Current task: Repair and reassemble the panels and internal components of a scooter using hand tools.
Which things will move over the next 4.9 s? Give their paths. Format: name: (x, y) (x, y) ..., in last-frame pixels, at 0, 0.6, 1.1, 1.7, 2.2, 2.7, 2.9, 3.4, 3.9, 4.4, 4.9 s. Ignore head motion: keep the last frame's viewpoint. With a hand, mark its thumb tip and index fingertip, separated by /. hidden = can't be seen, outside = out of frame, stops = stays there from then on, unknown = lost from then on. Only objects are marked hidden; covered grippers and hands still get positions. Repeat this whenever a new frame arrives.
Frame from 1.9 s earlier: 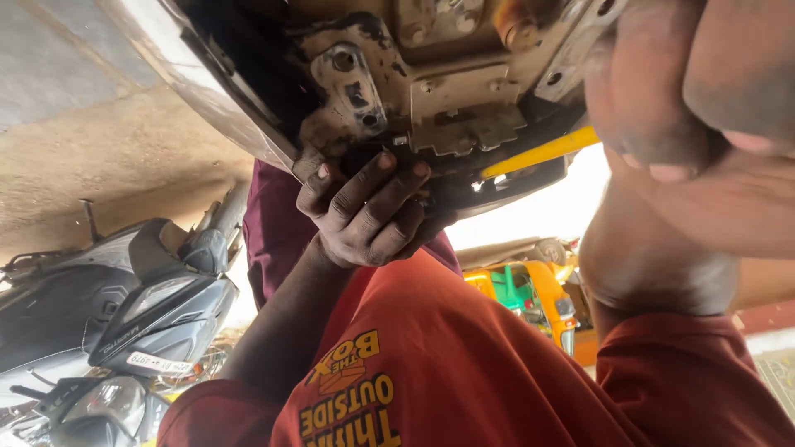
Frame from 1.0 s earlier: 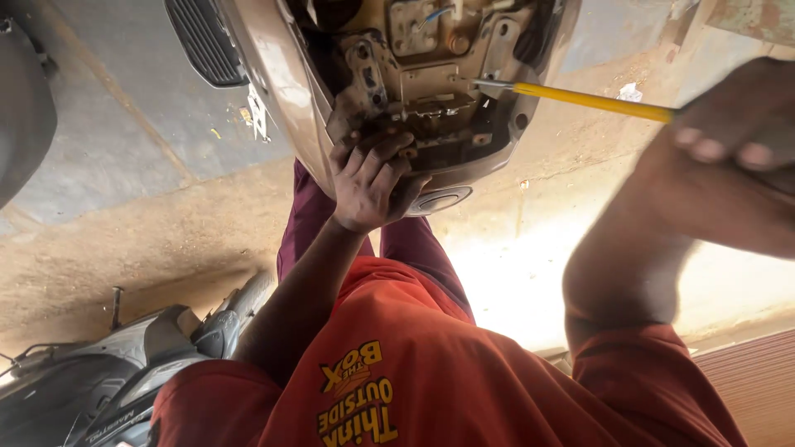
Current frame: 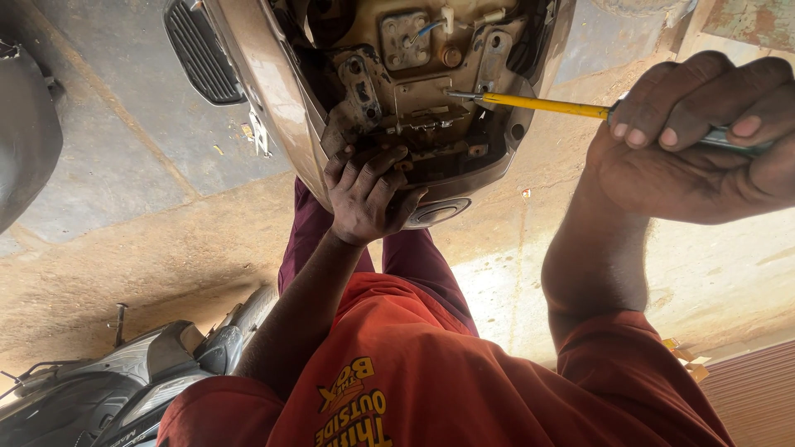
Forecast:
long yellow screwdriver with green handle: (578, 109) (509, 138) (513, 156) (497, 170) (468, 197) (543, 135) (570, 127) (672, 154) (595, 130) (602, 114) (594, 120)
left hand: (420, 187)/(400, 176) (424, 186)/(405, 177) (427, 184)/(406, 175) (428, 193)/(411, 176) (430, 193)/(410, 183) (354, 122)/(287, 99) (388, 97)/(265, 55) (364, 98)/(250, 47) (370, 120)/(282, 51) (366, 124)/(287, 54) (377, 118)/(285, 45)
right hand: (779, 159)/(724, 124) (640, 276)/(592, 264) (644, 264)/(574, 257) (701, 251)/(621, 249) (646, 299)/(575, 282) outside/(676, 119) (677, 62)/(664, 66) (749, 76)/(755, 64) (476, 97)/(560, 12) (488, 107)/(524, 26) (484, 105)/(511, 31)

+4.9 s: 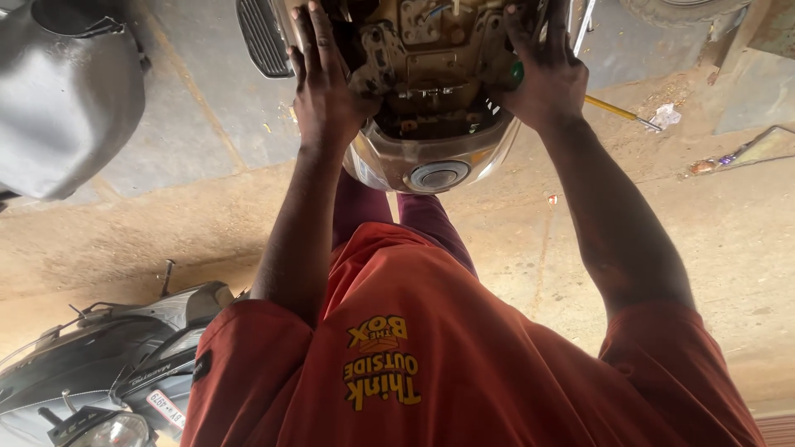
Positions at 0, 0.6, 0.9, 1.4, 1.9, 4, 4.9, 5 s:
long yellow screwdriver with green handle: (591, 101) (591, 99) (588, 96) (593, 90) (560, 159) (474, 122) stops
green cloth rag: hidden hidden hidden (470, 185) (470, 185) (478, 170) (353, 254) (357, 250)
left hand: (388, 88)/(309, 6) (365, 74)/(377, 39) (373, 73)/(383, 44) (363, 61)/(382, 22) (351, 50)/(356, 32) (274, 304)/(270, 290) (343, 298)/(360, 287) (365, 320)/(378, 310)
right hand: (491, 87)/(513, 12) (489, 92)/(513, 6) (490, 88)/(516, 5) (491, 79)/outside (539, 160)/(546, 152) (481, 196)/(485, 190) (368, 300)/(354, 291) (381, 287)/(372, 278)

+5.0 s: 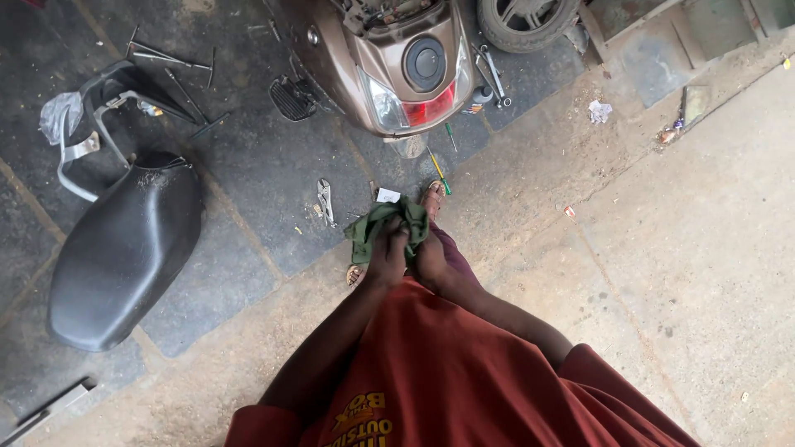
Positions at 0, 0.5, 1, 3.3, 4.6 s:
long yellow screwdriver with green handle: (439, 169) (439, 169) (439, 169) (469, 172) (412, 163)
green cloth rag: (386, 227) (444, 207) (423, 185) (390, 214) (403, 209)
left hand: (405, 230)/(413, 226) (430, 218)/(414, 195) (433, 166)/(429, 172) (403, 176)/(386, 177) (378, 176)/(384, 182)
right hand: (413, 229)/(403, 227) (468, 178)/(466, 178) (467, 177)/(466, 165) (468, 178)/(464, 181) (439, 177)/(435, 173)

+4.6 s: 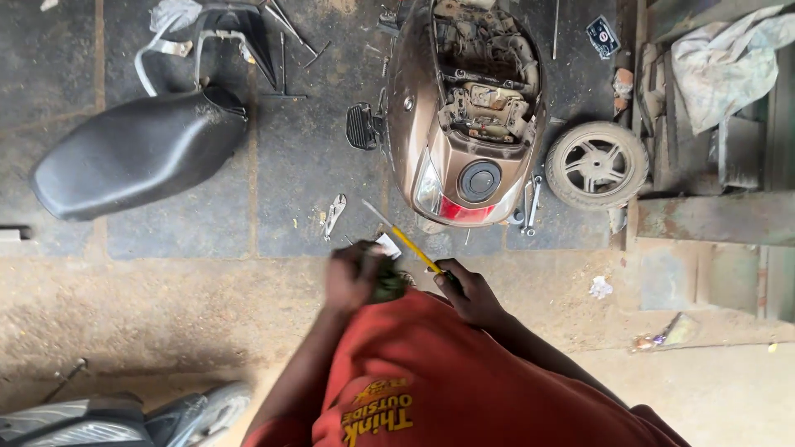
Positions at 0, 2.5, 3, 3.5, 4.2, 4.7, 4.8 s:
long yellow screwdriver with green handle: (422, 256) outside outside (420, 110) (554, 261) (669, 165) (670, 138)
green cloth rag: (384, 283) hidden (228, 173) (193, 133) (315, 115) (505, 164) (520, 141)
right hand: (439, 283)/(437, 274) outside outside (397, 128)/(401, 121) (514, 265)/(516, 260) (634, 171)/(638, 167) (634, 145)/(637, 143)

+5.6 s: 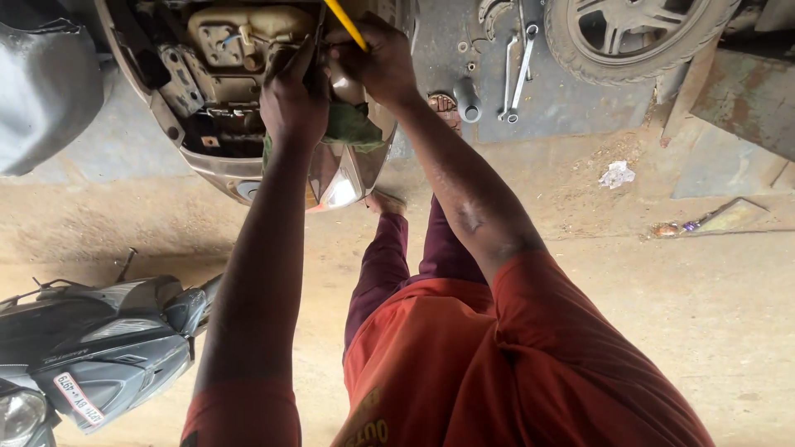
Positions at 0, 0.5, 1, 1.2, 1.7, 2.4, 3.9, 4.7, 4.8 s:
long yellow screwdriver with green handle: (352, 30) (340, 26) (342, 5) outside outside outside (394, 58) (409, 52) (409, 42)
green cloth rag: (338, 130) (334, 123) (314, 125) (310, 120) (303, 116) (296, 128) (313, 108) stops
left hand: (321, 66)/(310, 34) (324, 64)/(315, 41) (319, 51)/(309, 32) (313, 50)/(305, 28) (311, 49)/(306, 25) (313, 45)/(308, 26) (314, 36)/(303, 29) (312, 37)/(297, 32) (324, 42)/(310, 42)
right hand: (333, 51)/(333, 37) (329, 44)/(331, 28) (322, 33)/(333, 31) (319, 30)/(332, 33) (320, 32)/(325, 12) (323, 25)/(341, 23) (405, 63)/(393, 46) (407, 61)/(414, 41) (415, 49)/(418, 42)

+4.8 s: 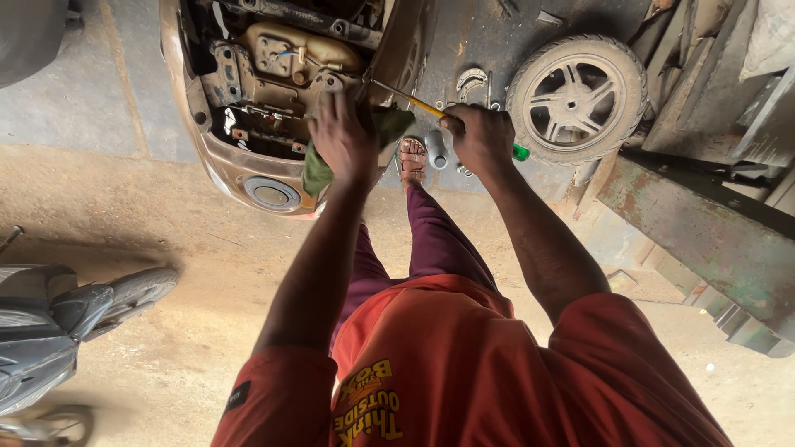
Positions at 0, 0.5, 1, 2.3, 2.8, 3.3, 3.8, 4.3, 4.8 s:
long yellow screwdriver with green handle: (441, 115) (435, 118) (444, 128) (448, 121) (441, 125) (445, 133) (480, 124) (512, 220) (480, 250)
green cloth rag: (350, 143) (428, 151) (435, 159) (384, 126) (386, 129) (386, 131) (354, 147) (313, 285) (298, 190)
left hand: (377, 97)/(363, 93) (409, 102)/(409, 103) (425, 107)/(432, 105) (361, 93)/(360, 82) (359, 99)/(360, 88) (358, 99)/(359, 90) (323, 127)/(317, 110) (307, 249)/(291, 230) (340, 166)/(337, 129)
right hand: (445, 122)/(447, 117) (438, 126)/(445, 109) (480, 146)/(483, 148) (474, 139)/(480, 131) (476, 149)/(463, 132) (474, 146)/(466, 137) (505, 146)/(495, 152) (515, 227)/(511, 237) (478, 263)/(473, 267)

